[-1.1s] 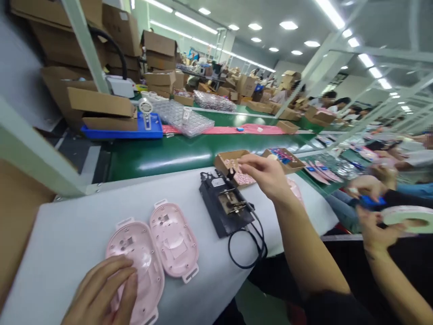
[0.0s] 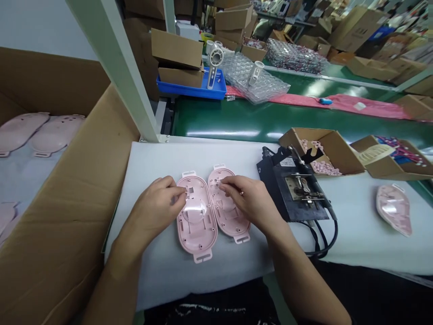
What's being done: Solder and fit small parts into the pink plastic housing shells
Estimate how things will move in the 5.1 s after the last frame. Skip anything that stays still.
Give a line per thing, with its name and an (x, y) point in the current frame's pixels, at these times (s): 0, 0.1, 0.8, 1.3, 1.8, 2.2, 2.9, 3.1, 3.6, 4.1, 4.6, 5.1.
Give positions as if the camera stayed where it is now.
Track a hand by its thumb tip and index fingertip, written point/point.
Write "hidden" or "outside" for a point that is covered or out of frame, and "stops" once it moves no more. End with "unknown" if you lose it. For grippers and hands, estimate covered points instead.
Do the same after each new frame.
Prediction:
left hand: (183, 193)/(186, 201) (183, 190)/(186, 199) (189, 185)/(192, 188) (220, 182)/(225, 187) (214, 180)/(214, 179) (219, 180)/(222, 178) (218, 179)/(220, 179) (218, 179)/(219, 180) (218, 179)/(219, 180) (217, 179)/(219, 178) (210, 177)/(211, 172) (189, 189)/(191, 188)
right hand: (223, 185)/(220, 185) (225, 182)/(217, 179) (221, 180)/(215, 183) (226, 183)/(219, 179) (221, 178)/(220, 180) (229, 177)/(225, 176) (225, 178)/(222, 170) (225, 177)/(222, 171) (224, 177)/(222, 171) (224, 178)/(222, 171) (230, 176)/(225, 170) (229, 178)/(223, 173)

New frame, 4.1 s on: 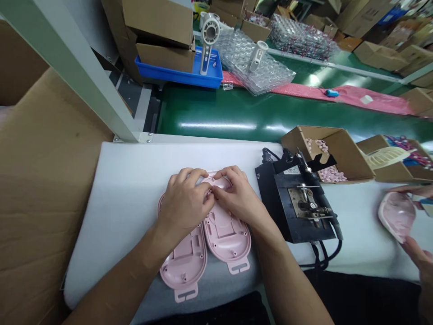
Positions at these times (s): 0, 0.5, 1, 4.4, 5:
left hand: (208, 191)/(211, 189) (199, 193)/(200, 185) (173, 206)/(176, 204) unknown

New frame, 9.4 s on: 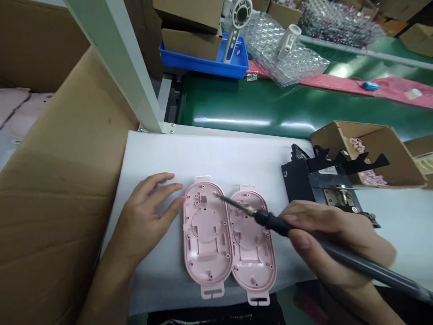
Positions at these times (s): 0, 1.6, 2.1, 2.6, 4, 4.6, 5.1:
pink plastic housing shell: (206, 235) (207, 232) (207, 231) (207, 231) hidden hidden outside
black soldering iron: (311, 242) hidden hidden (274, 234) (401, 214) (379, 207) (379, 207)
left hand: (180, 196)/(183, 186) (199, 198)/(203, 196) stops

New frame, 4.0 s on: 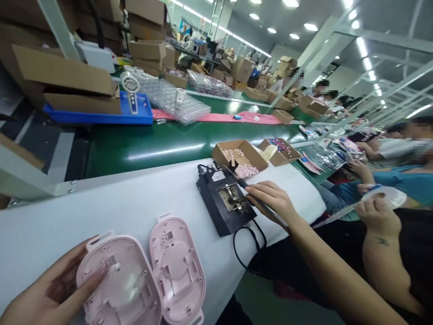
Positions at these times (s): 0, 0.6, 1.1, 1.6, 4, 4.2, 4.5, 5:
pink plastic housing shell: hidden hidden outside outside (311, 191) stops
pink plastic housing shell: (176, 269) (176, 269) (176, 269) (176, 269) (176, 234) (178, 304) outside outside
right hand: (251, 196)/(245, 189) outside/(248, 304) (252, 309)/(229, 262) outside/(221, 270) (215, 241)/(202, 228) (178, 281)/(177, 266) (179, 300)/(176, 285) (175, 294)/(173, 290)

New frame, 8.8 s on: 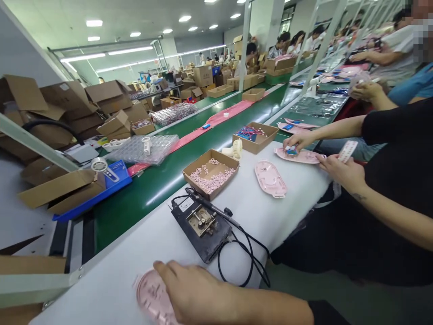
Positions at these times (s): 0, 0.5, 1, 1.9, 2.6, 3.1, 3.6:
pink plastic housing shell: (156, 298) (165, 294) (165, 294) (176, 299) (175, 300) (173, 299) (177, 301)
small pink plastic part: hidden hidden (199, 175) hidden (150, 287) (153, 282) (155, 279)
right hand: (171, 302)/(153, 263) (204, 169)/(205, 167) (195, 175)/(201, 177) (150, 290)/(147, 293) (155, 294)/(153, 291) (157, 288)/(154, 284) (164, 291)/(155, 287)

